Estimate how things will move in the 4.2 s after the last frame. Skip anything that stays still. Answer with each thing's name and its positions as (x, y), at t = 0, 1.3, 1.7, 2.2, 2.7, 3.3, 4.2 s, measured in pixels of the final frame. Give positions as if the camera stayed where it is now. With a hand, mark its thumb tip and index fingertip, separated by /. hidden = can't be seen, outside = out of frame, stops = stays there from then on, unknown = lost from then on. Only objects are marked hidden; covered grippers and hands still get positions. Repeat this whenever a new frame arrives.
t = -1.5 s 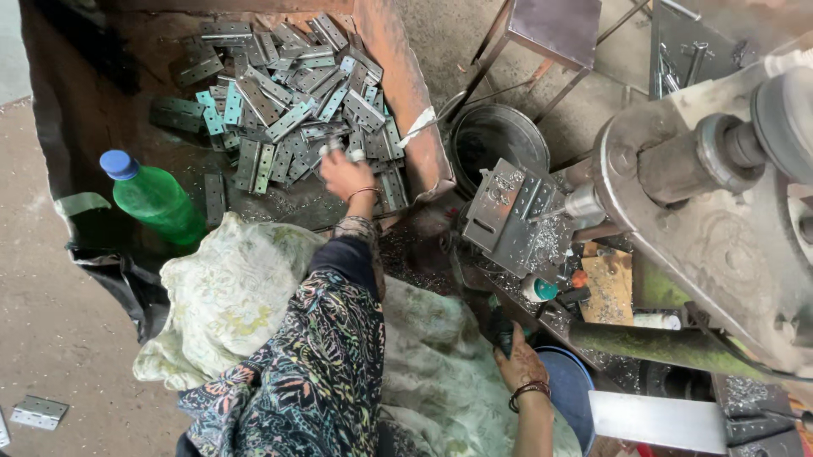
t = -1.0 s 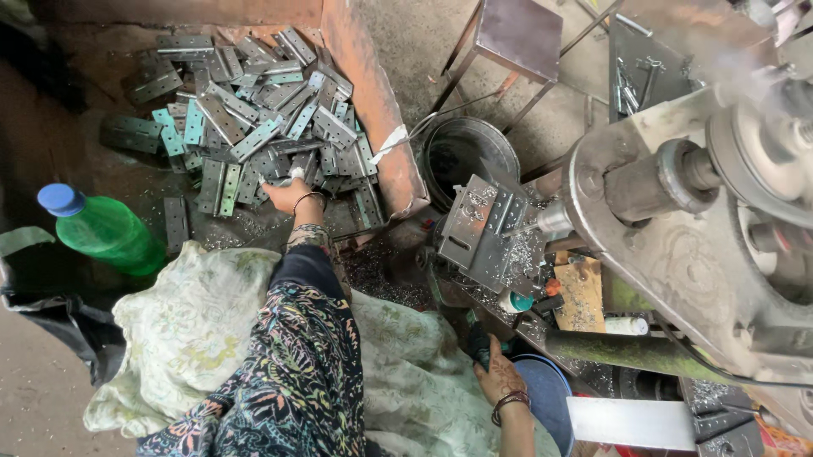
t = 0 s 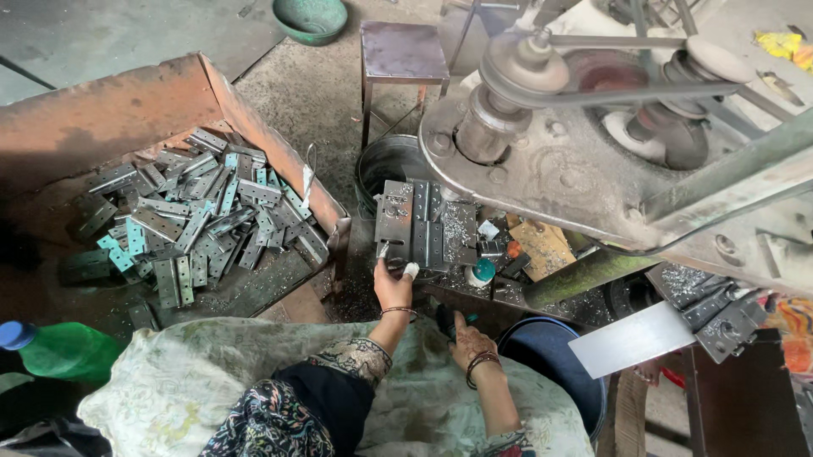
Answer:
dark steel hinge: (427, 202) (428, 196) (427, 195) (428, 186) hidden hidden hidden
dark steel hinge: (428, 245) (430, 237) (429, 239) (430, 224) (430, 213) (432, 206) (432, 222)
drill press lever with black grip: (446, 320) (454, 332) (445, 349) (449, 346) (457, 334) (456, 336) (451, 330)
left hand: (411, 268)/(384, 251) (426, 268)/(422, 259) (424, 267)/(420, 256) (427, 253)/(424, 241) (427, 241)/(424, 230) (428, 229)/(425, 219) (422, 253)/(423, 237)
right hand: (450, 346)/(459, 310) (455, 356)/(467, 322) (445, 371)/(459, 337) (449, 367)/(465, 330) (459, 359)/(469, 327) (456, 359)/(469, 329) (451, 351)/(465, 324)

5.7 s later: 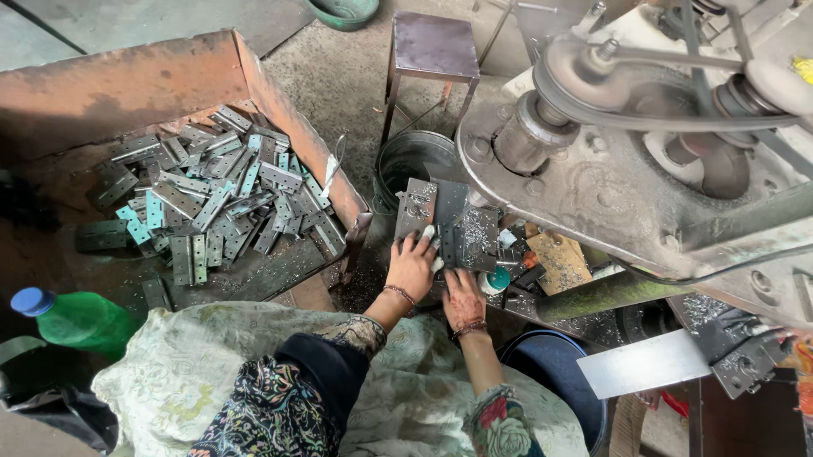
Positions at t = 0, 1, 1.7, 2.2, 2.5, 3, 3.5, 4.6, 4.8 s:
dark steel hinge: (447, 245) (447, 232) (450, 218) (450, 212) (453, 204) stops
dark steel hinge: hidden hidden hidden hidden hidden hidden (282, 223) (414, 222) (445, 244)
drill press lever with black grip: hidden (454, 338) (459, 337) (454, 343) (456, 342) (468, 334) (488, 339) (461, 327) (456, 324)
left hand: (432, 266)/(434, 245) (436, 256)/(433, 244) (438, 243)/(436, 230) (436, 254)/(437, 237) (443, 241)/(440, 228) (394, 211)/(393, 191) (294, 218)/(265, 220) (411, 253)/(429, 237) (445, 288)/(463, 277)
right hand: (446, 290)/(447, 269) (453, 364)/(471, 326) (458, 362)/(472, 327) (451, 367)/(470, 328) (456, 363)/(469, 328) (466, 356)/(480, 325) (489, 359)/(499, 327) (461, 350)/(474, 322) (457, 349)/(470, 321)

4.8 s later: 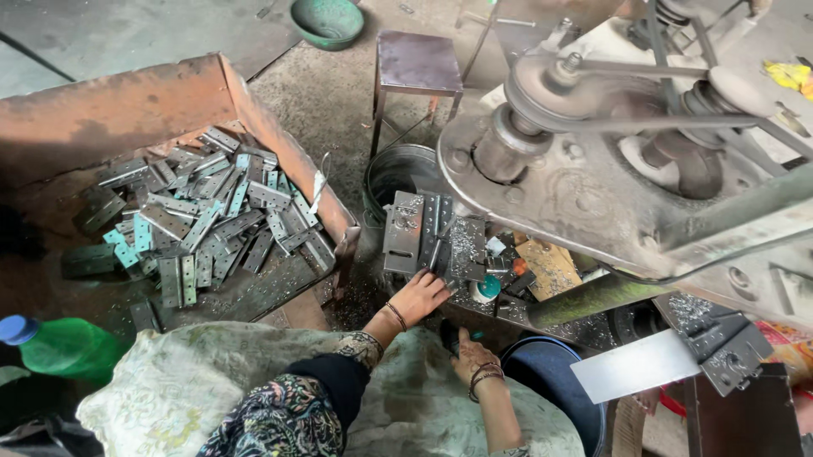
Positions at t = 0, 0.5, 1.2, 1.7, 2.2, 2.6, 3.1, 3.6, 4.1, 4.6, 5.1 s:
dark steel hinge: (438, 215) (436, 216) (438, 207) (441, 197) hidden hidden hidden hidden hidden hidden hidden
dark steel hinge: (434, 255) (432, 259) (436, 249) (436, 237) (438, 224) (439, 220) (441, 214) (438, 244) (446, 276) (444, 267) (438, 255)
drill press lever with black grip: (450, 335) (449, 338) (443, 358) (443, 357) (450, 349) (451, 351) (442, 363) (451, 338) stops
left hand: (437, 299)/(454, 288) (436, 300)/(435, 283) (428, 270)/(433, 250) (430, 264)/(430, 245) (430, 249)/(424, 244) (431, 250)/(428, 239) (432, 239)/(429, 230) (427, 273)/(425, 255) (425, 289)/(433, 279) (415, 261)/(413, 237) (433, 279)/(428, 265)
right hand: (452, 361)/(464, 331) (453, 364)/(463, 335) (439, 378)/(457, 342) (437, 378)/(456, 347) (448, 372)/(464, 339) (450, 372)/(465, 341) (446, 382)/(459, 349) (449, 357)/(465, 332) (462, 315)/(480, 294) (455, 294)/(453, 269) (453, 344)/(463, 314)

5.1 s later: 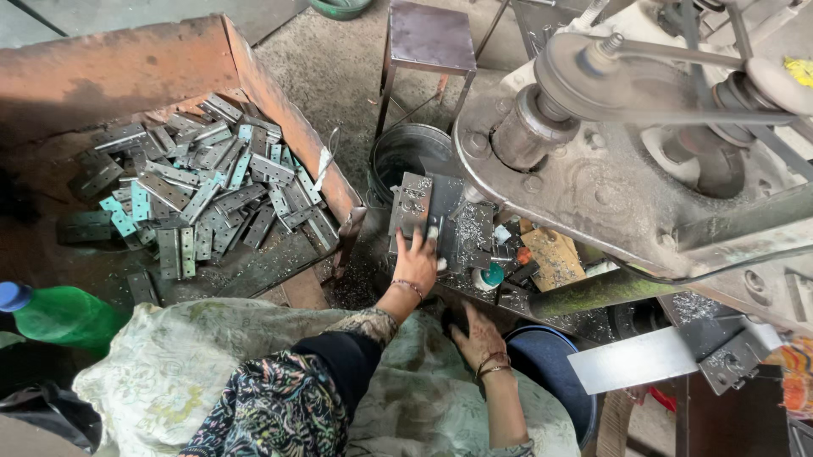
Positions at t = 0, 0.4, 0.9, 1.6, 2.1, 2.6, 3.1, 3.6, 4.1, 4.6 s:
dark steel hinge: (442, 239) (439, 232) (442, 221) (445, 208) (444, 198) (445, 197) (450, 197) (449, 197) stops
drill press lever with black grip: (451, 319) (440, 339) (441, 340) (443, 340) (444, 340) (451, 336) (455, 327) (446, 339) (456, 332) (455, 336)
left hand: (435, 263)/(431, 249) (429, 259)/(427, 242) (433, 245)/(429, 233) (433, 249)/(433, 232) (434, 235)/(433, 220) (437, 242)/(432, 233) (442, 238)/(436, 228) (444, 230)/(439, 221) (440, 237)/(437, 228) (401, 218)/(402, 191)
right hand: (452, 329)/(464, 299) (435, 358)/(455, 325) (431, 353)/(451, 321) (436, 354)/(458, 326) (438, 353)/(459, 324) (445, 355)/(463, 324) (454, 350)/(469, 318) (441, 361)/(460, 327) (454, 354)/(468, 326) (448, 353)/(463, 317)

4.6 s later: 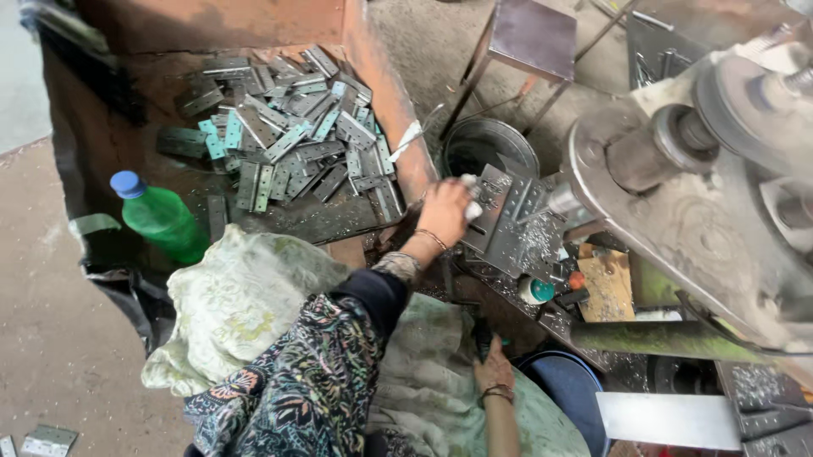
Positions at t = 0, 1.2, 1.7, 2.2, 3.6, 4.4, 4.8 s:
dark steel hinge: hidden hidden (325, 206) (340, 193) (478, 225) stops
drill press lever with black grip: (483, 339) (508, 357) (500, 345) (492, 333) (459, 317) (458, 321) (449, 327)
left hand: (467, 210)/(476, 184) (387, 198)/(354, 184) (344, 213)/(327, 199) (349, 195)/(327, 182) (455, 248)/(459, 234) (463, 248)/(454, 244) (458, 245)/(452, 236)
right hand: (472, 353)/(496, 324) (501, 379)/(519, 347) (494, 364)/(513, 335) (488, 354)/(507, 324) (451, 344)/(475, 315) (454, 351)/(474, 321) (444, 352)/(463, 329)

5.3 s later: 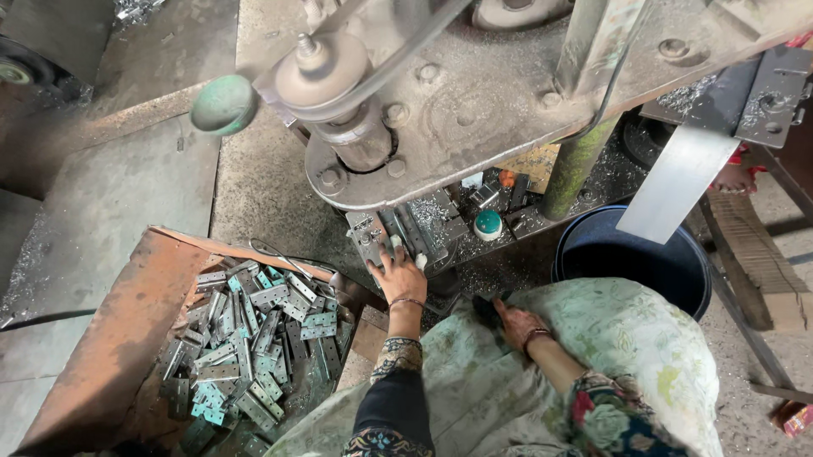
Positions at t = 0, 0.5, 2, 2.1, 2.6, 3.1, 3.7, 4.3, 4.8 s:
dark steel hinge: (404, 232) (404, 227) (397, 233) (399, 229) (400, 229) (394, 223) (415, 255) (454, 247) (417, 238)
drill press lever with black grip: (485, 311) (479, 301) (485, 314) (485, 314) (486, 312) (485, 309) (477, 296) (483, 294) (485, 299)
left hand: (413, 266)/(405, 259) (407, 253)/(402, 243) (395, 250)/(391, 239) (396, 247)/(391, 238) (396, 245)/(393, 232) (396, 242)/(391, 228) (414, 282)/(410, 267) (430, 265)/(431, 250) (430, 275)/(417, 257)
right hand: (503, 324)/(494, 291) (505, 318)/(493, 292) (505, 334)/(498, 302) (506, 332)/(498, 303) (505, 329)/(496, 298) (508, 328)/(496, 295) (490, 315)/(489, 283) (469, 255)/(461, 231) (447, 278)/(426, 251)

